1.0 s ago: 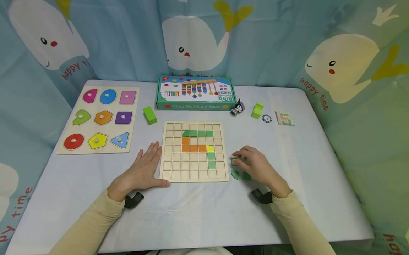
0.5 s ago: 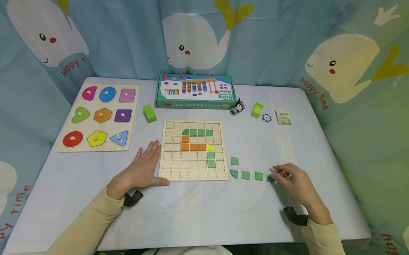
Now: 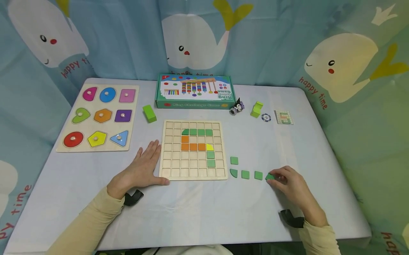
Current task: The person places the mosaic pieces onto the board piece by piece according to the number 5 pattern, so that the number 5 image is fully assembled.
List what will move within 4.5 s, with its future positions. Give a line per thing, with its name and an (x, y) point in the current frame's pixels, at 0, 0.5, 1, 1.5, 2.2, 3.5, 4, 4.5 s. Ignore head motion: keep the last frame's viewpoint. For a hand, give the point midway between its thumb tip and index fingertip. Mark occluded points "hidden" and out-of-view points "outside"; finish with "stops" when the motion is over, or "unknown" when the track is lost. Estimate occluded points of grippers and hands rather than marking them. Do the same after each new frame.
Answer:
green quarter-circle mosaic tile: (270, 177) (258, 170) (217, 172) (211, 172) stops
green square mosaic tile: (258, 175) (258, 175) (258, 175) (258, 175) hidden (210, 170) (203, 172) (203, 172)
right hand: (278, 179) (265, 172) (225, 174) (218, 174) (255, 171) (219, 171) (210, 174) (231, 167)

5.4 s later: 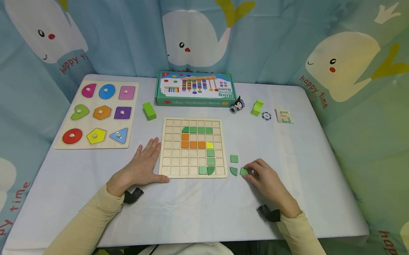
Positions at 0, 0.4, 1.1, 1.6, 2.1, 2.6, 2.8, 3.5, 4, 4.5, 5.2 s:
green square mosaic tile: (244, 171) (232, 166) (195, 170) stops
green quarter-circle mosaic tile: (234, 171) (234, 171) (234, 171) (234, 171) (234, 171) (233, 170) (229, 166) (186, 170) stops
green square mosaic tile: (234, 159) (234, 159) (234, 159) (234, 159) (234, 159) (234, 159) (234, 159) (234, 159) (234, 159) (229, 157) (223, 154)
right hand: (252, 174) (239, 168) (203, 172) (202, 170) (239, 164) (242, 172) (237, 169) (195, 172) (193, 172) (225, 156) (234, 156)

